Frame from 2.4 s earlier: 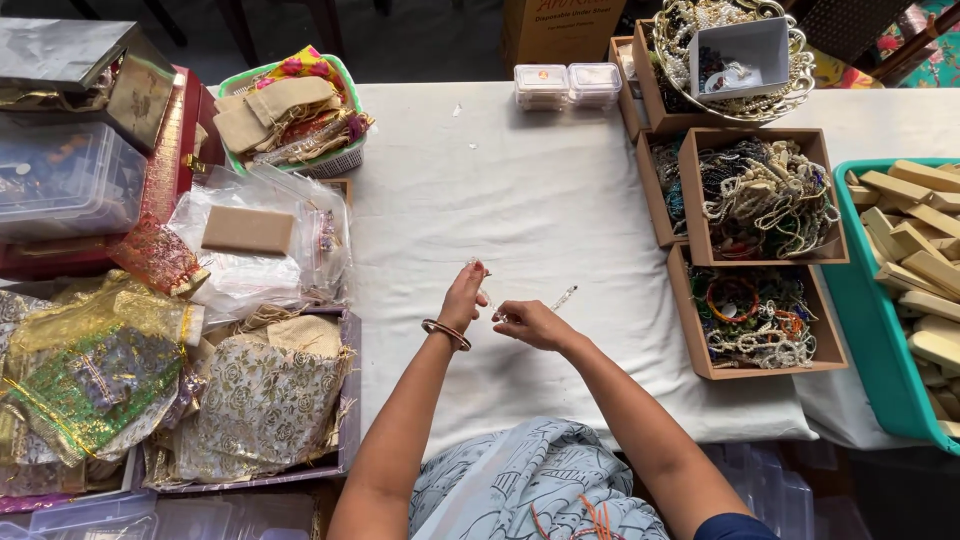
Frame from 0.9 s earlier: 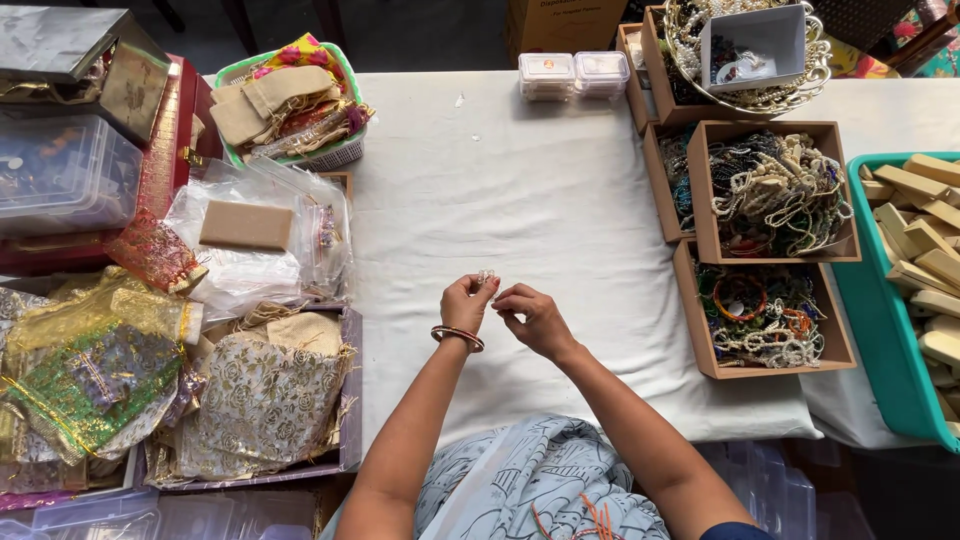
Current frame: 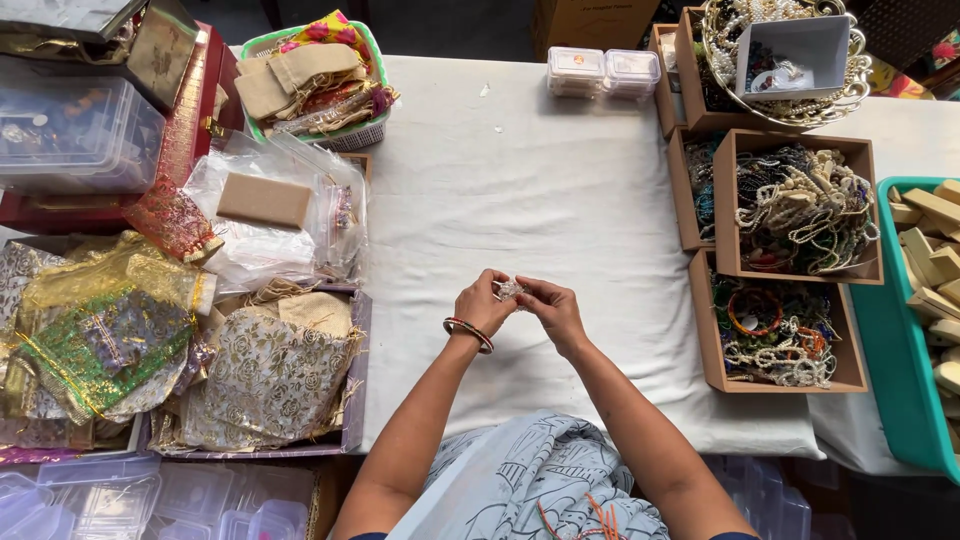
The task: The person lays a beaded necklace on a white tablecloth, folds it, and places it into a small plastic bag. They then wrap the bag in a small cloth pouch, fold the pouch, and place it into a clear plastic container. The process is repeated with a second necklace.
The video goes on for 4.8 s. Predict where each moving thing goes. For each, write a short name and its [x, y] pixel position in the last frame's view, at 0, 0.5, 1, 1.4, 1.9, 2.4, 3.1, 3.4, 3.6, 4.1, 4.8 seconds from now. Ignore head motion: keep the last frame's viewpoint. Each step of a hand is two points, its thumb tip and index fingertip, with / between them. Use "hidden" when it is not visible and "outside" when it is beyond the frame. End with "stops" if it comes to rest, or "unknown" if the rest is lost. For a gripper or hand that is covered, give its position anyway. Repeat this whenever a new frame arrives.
silver beaded necklace: [509, 288] [532, 294] [545, 294] [546, 292] [544, 288] [521, 302] [528, 286] [542, 283] [538, 285] [545, 279] [492, 272]
small clear plastic bag: hidden hidden hidden hidden [472, 145] [513, 270] [502, 269] [523, 268] [532, 266] [484, 251] [502, 254]
left hand: [523, 300]/[501, 279] [493, 270]/[485, 252] [321, 180]/[309, 158] [341, 155]/[303, 129] [478, 181]/[469, 145] [519, 247]/[519, 214] [485, 252]/[475, 225] [494, 259]/[480, 227] [534, 287]/[528, 259] [506, 268]/[517, 251] [488, 266]/[512, 250]
right hand: [518, 297]/[515, 280] [544, 277]/[521, 274] [554, 270]/[534, 274] [555, 267]/[534, 273] [554, 264]/[533, 268] [545, 260]/[503, 279] [542, 260]/[532, 258] [537, 261]/[541, 269] [535, 261]/[537, 269] [567, 247]/[546, 252] [546, 290]/[517, 264]

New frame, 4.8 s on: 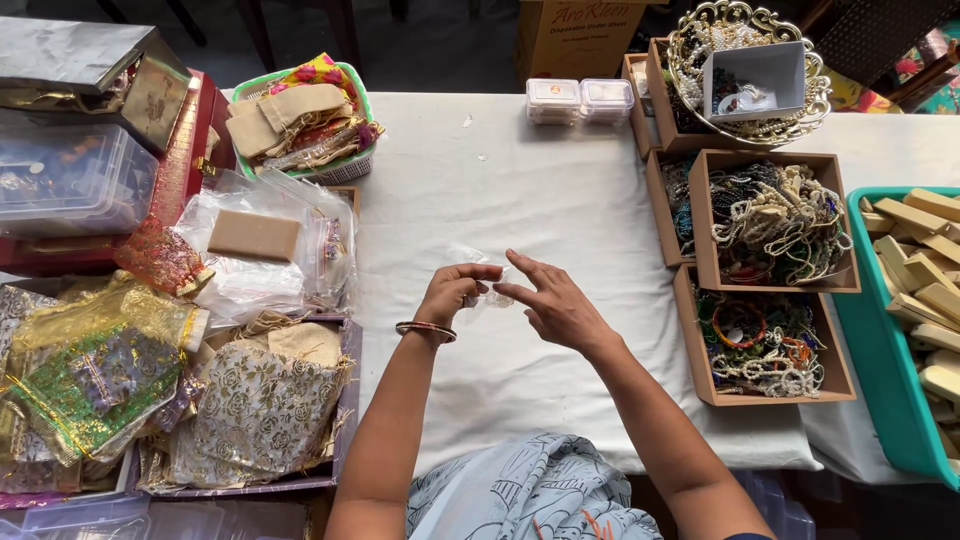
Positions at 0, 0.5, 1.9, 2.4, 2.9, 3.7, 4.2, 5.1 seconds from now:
silver beaded necklace: [477, 295] hidden [476, 298] [481, 292] [497, 278] [489, 250] [496, 275] [507, 314]
small clear plastic bag: [486, 278] [510, 277] [488, 301] [490, 283] [507, 259] [488, 247] [516, 279] [526, 311]
left hand: [473, 290]/[496, 272] [503, 307]/[485, 296] [454, 280]/[480, 276] [480, 271]/[482, 262] [485, 277]/[467, 242] [450, 279]/[432, 263] [486, 288]/[488, 286] [504, 298]/[489, 274]
right hand: [530, 312]/[500, 287] [533, 281]/[529, 270] [514, 313]/[515, 280] [541, 262]/[541, 269] [526, 271]/[554, 236] [491, 248]/[501, 246] [544, 288]/[535, 287] [554, 270]/[552, 260]

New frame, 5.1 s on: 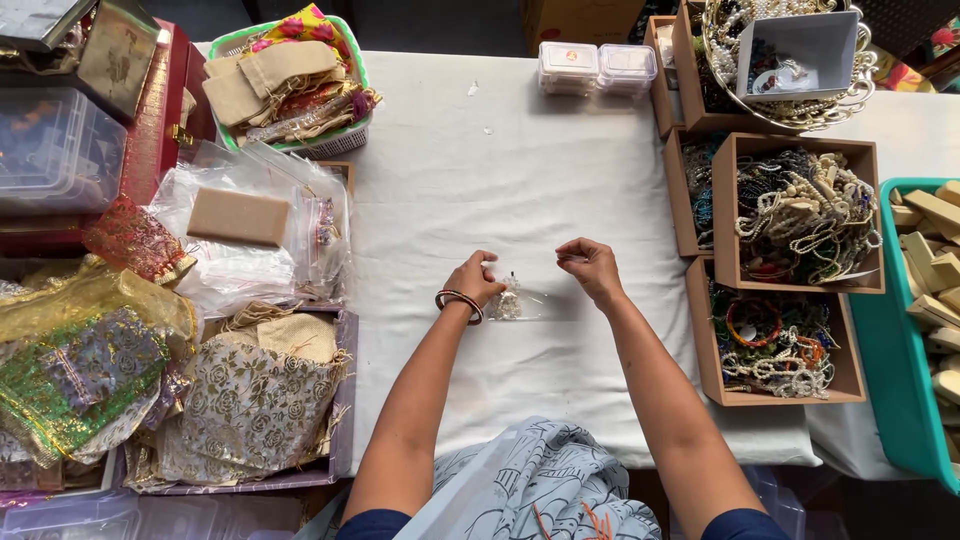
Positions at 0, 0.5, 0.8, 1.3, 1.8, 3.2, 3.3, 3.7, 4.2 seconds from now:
small clear plastic bag: [528, 303] [530, 299] [534, 297] [532, 296] [531, 275] [522, 298] [522, 298] [501, 292] [494, 306]
left hand: [505, 288]/[490, 261] [494, 294]/[510, 284] [510, 330]/[515, 289] [505, 301]/[508, 279] [529, 299]/[519, 275] [517, 291]/[514, 283] [515, 292]/[514, 282] [497, 279]/[498, 277] [502, 299]/[489, 288]
right hand: [559, 261]/[557, 251] [563, 306]/[552, 302] [564, 300]/[552, 293] [554, 289]/[565, 284] [532, 284]/[534, 268] [521, 294]/[522, 290] [521, 293]/[522, 290] [519, 291]/[511, 287] [497, 301]/[487, 283]

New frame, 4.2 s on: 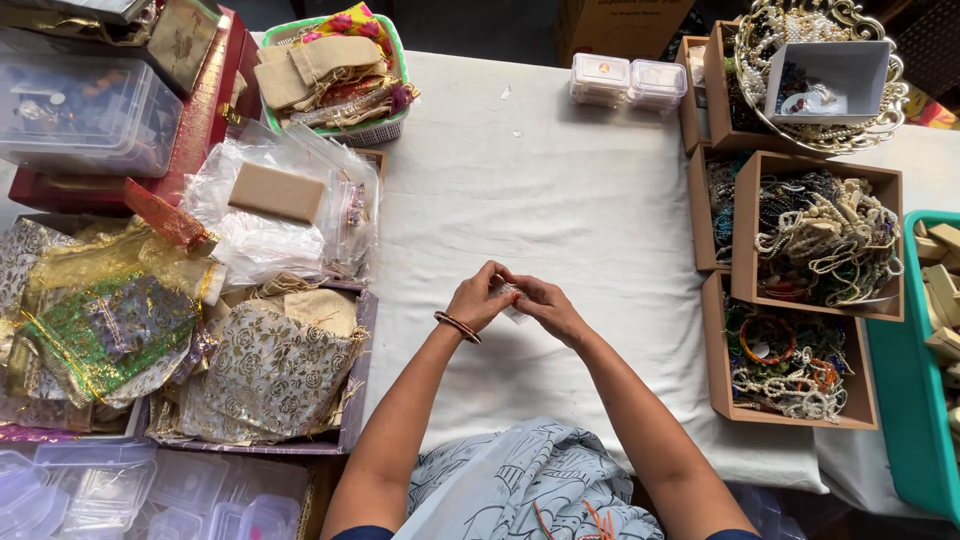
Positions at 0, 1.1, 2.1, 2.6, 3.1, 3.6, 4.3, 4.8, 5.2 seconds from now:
silver beaded necklace: [511, 300] [559, 298] [541, 307] hidden hidden hidden [527, 305] hidden hidden
small clear plastic bag: [511, 300] [558, 296] [539, 305] [518, 306] [523, 308] [528, 310] [527, 305] [525, 310] [523, 315]
small beige cloth drawstring pouch: [319, 312] [319, 312] [489, 279] [495, 274] [497, 277] [521, 264] [499, 283] [498, 288] [520, 274]
left hand: [520, 294]/[508, 282] [318, 323]/[283, 319] [505, 296]/[501, 300] [508, 307]/[518, 293] [519, 302]/[529, 284] [522, 301]/[515, 297] [514, 304]/[509, 298] [515, 314]/[508, 309] [512, 306]/[507, 299]
right hand: [514, 294]/[506, 277] [568, 290]/[562, 282] [550, 311]/[551, 295] [517, 316]/[515, 299] [527, 294]/[529, 293] [546, 288]/[547, 282] [533, 301]/[544, 295] [520, 304]/[530, 297] [531, 295]/[543, 290]

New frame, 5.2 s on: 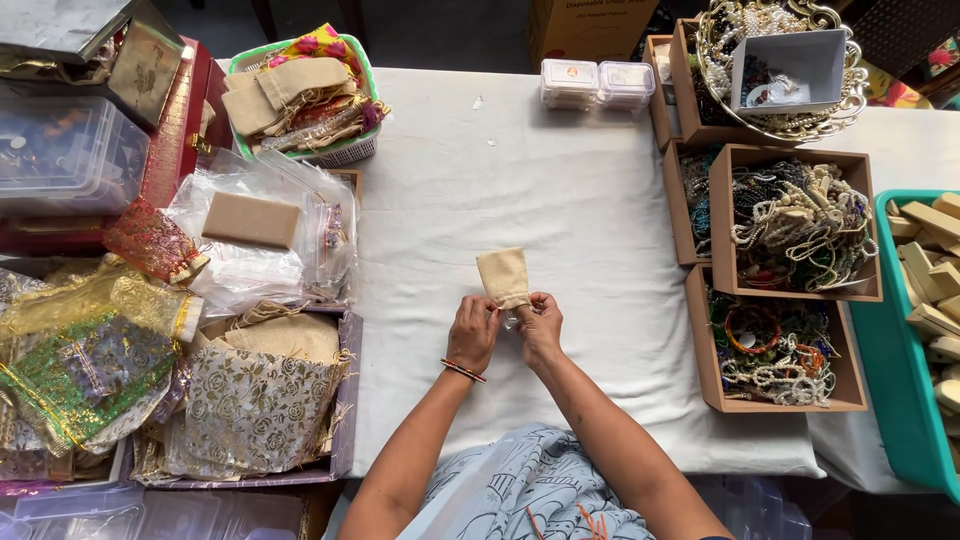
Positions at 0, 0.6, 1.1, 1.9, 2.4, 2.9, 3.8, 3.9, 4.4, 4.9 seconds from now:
small beige cloth drawstring pouch: [504, 279] [513, 288] [517, 292] [508, 271] [509, 270] [513, 285] [526, 307] [526, 302] [506, 277] [507, 280]
left hand: [497, 312]/[492, 305] [516, 319]/[510, 313] [506, 306]/[501, 291] [484, 305]/[477, 301] [510, 310]/[508, 289] [501, 282]/[502, 279] [519, 283]/[517, 287] [518, 292]/[517, 289] [493, 306]/[498, 302] [492, 312]/[495, 304]
right hand: [516, 300]/[527, 294] [523, 304]/[542, 292] [529, 289]/[536, 289] [543, 296]/[546, 287] [529, 308]/[526, 292] [517, 293]/[520, 275] [530, 287]/[533, 280] [531, 290]/[531, 281] [504, 309]/[492, 279] [500, 314]/[498, 275]

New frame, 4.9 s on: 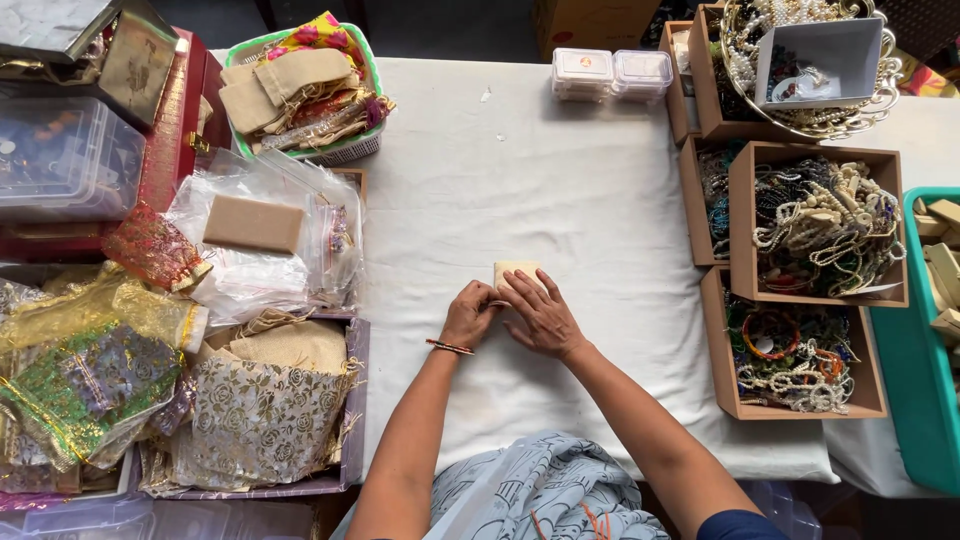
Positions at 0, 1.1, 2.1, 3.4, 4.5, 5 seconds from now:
left hand: [498, 312]/[501, 304] [477, 317]/[485, 296] [476, 321]/[475, 319] [484, 312]/[471, 310] [504, 312]/[503, 302] [507, 328]/[503, 304]
right hand: [506, 315]/[505, 276] [529, 331]/[535, 314] [513, 312]/[506, 309] [513, 321]/[511, 318] [511, 322]/[514, 317] [511, 315]/[512, 309]

